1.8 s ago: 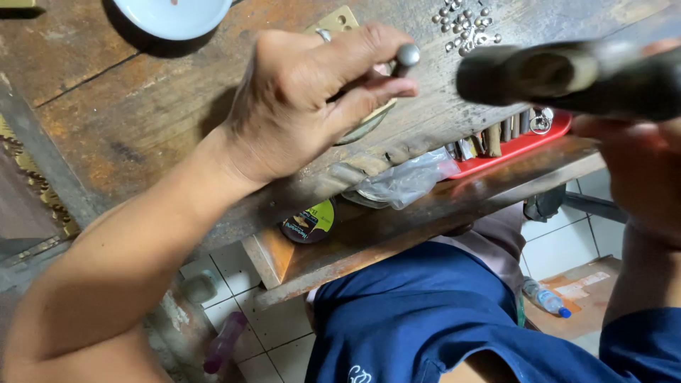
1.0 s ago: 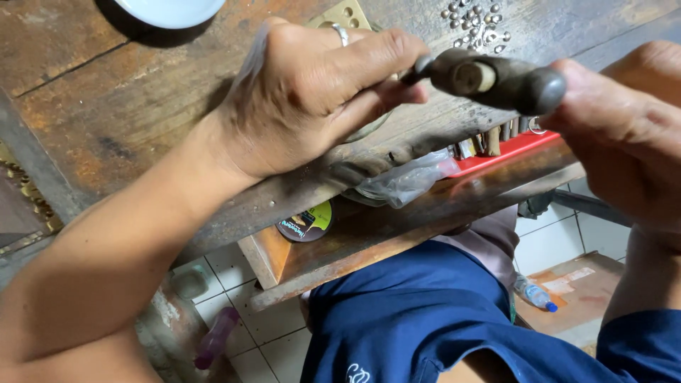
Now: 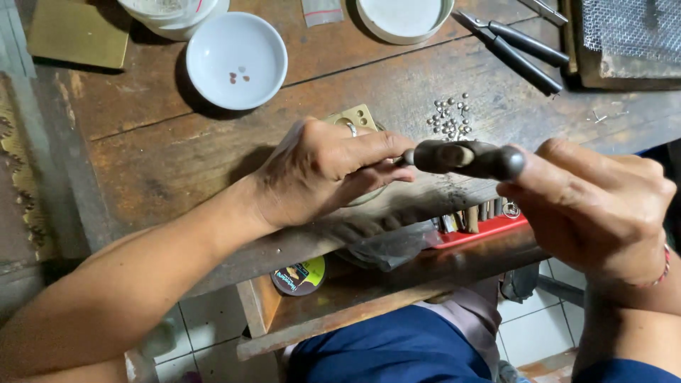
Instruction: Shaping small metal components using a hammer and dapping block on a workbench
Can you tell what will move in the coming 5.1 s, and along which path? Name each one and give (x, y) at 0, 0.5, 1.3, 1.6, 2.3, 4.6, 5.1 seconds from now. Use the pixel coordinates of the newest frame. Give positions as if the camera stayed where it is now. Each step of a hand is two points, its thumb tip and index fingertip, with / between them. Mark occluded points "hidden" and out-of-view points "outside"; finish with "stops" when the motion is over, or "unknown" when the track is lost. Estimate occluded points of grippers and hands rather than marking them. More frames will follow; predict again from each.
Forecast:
ball-peen hammer with wooden handle: (466, 159) (467, 169) (437, 174) (448, 170) (442, 165) hidden (618, 137)
steel dapping punch: (403, 160) (406, 162) (399, 159) (396, 158) hidden (392, 162) (401, 99)
left hand: (408, 177)/(414, 154) (396, 176)/(422, 152) (389, 168)/(412, 146) (399, 171)/(415, 149) (400, 169)/(420, 158) (394, 174)/(390, 170) (425, 94)/(426, 94)
right hand: (503, 180)/(497, 163) (493, 191)/(496, 169) (484, 189)/(469, 169) (491, 188)/(488, 170) (469, 188)/(480, 154) unknown

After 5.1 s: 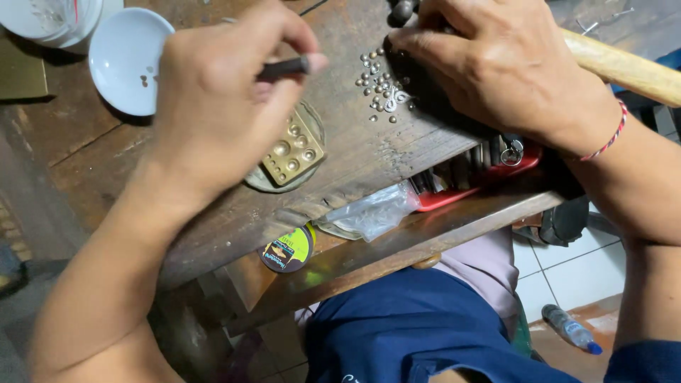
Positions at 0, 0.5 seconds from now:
ball-peen hammer with wooden handle: (580, 53) outside
steel dapping punch: (285, 68) (42, 70)
left hand: (317, 54)/(309, 56) (68, 53)/(79, 57)
right hand: (409, 44)/(394, 37) (419, 40)/(414, 37)

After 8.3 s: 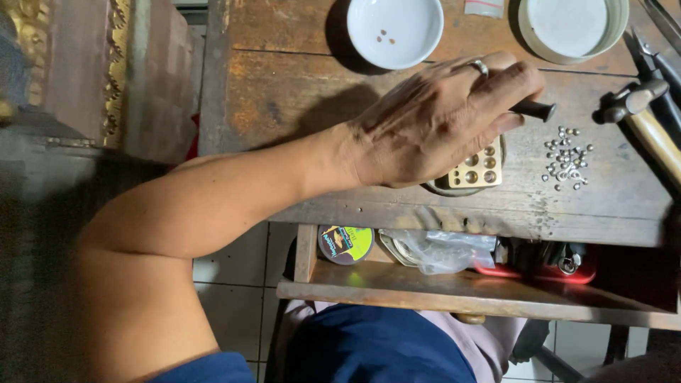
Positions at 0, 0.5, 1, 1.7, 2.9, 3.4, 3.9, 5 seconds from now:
ball-peen hammer with wooden handle: (645, 119) (645, 119) (649, 157) (655, 212) (599, 294) hidden hidden (637, 205)
steel dapping punch: (530, 109) (507, 166) (477, 173) (521, 157) (484, 186) (498, 150) (524, 157) (522, 182)
brass dapping block: (475, 157) (482, 147) (466, 153) hidden (482, 131) stops
left hand: (516, 122)/(530, 94) (507, 219)/(519, 139) (476, 201)/(487, 150) (527, 166)/(533, 160) (459, 177)/(462, 183) (499, 163)/(492, 156) (517, 172)/(522, 149) (518, 191)/(529, 170)

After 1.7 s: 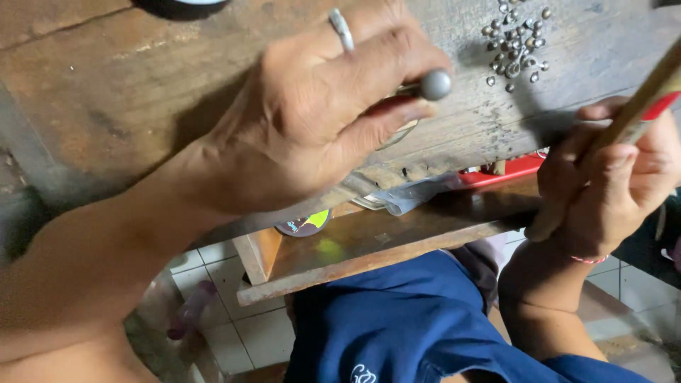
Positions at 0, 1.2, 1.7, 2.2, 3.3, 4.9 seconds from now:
ball-peen hammer with wooden handle: (638, 112) (572, 224) hidden hidden (609, 113) (611, 110)
steel dapping punch: (424, 87) (413, 114) (407, 66) (436, 76) (448, 107) (452, 106)
left hand: (432, 101)/(443, 84) (381, 110)/(385, 119) (415, 84)/(401, 79) (433, 100)/(428, 66) (449, 119)/(450, 90) (458, 127)/(449, 103)
right hand: (629, 146)/(587, 116) (550, 198)/(554, 193) (569, 198)/(565, 225) (629, 235)/(623, 236) (612, 148)/(611, 112) (638, 180)/(618, 171)

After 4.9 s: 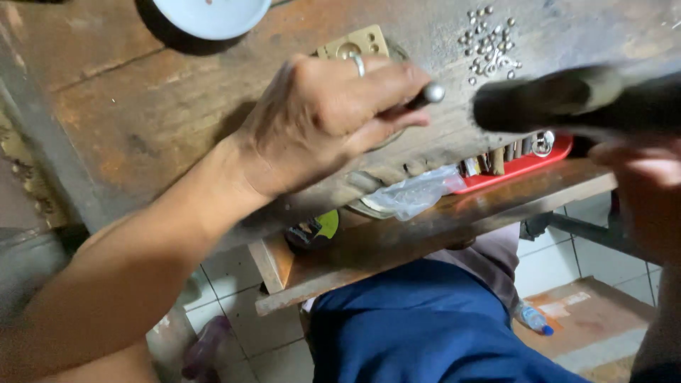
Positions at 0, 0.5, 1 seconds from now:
ball-peen hammer with wooden handle: (575, 98) (481, 89) outside
steel dapping punch: (424, 98) (411, 104) (424, 94)
left hand: (431, 115)/(420, 94) (426, 109)/(421, 94) (424, 107)/(396, 88)
right hand: (621, 165)/(602, 159) (544, 131)/(515, 83) (540, 10)/(534, 11)

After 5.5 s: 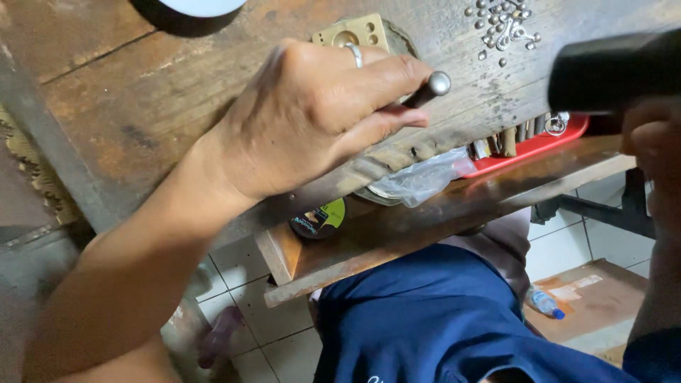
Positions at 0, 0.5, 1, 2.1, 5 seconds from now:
ball-peen hammer with wooden handle: (628, 72) (640, 103) hidden (617, 60) (570, 81)
steel dapping punch: (428, 90) (425, 86) (418, 89) (412, 69) (428, 78)
left hand: (425, 121)/(424, 76) (425, 113)/(428, 73) (424, 120)/(416, 88) (417, 110)/(415, 62) (428, 109)/(448, 67)
right hand: (623, 169)/(636, 164) (669, 154)/(650, 125) unknown

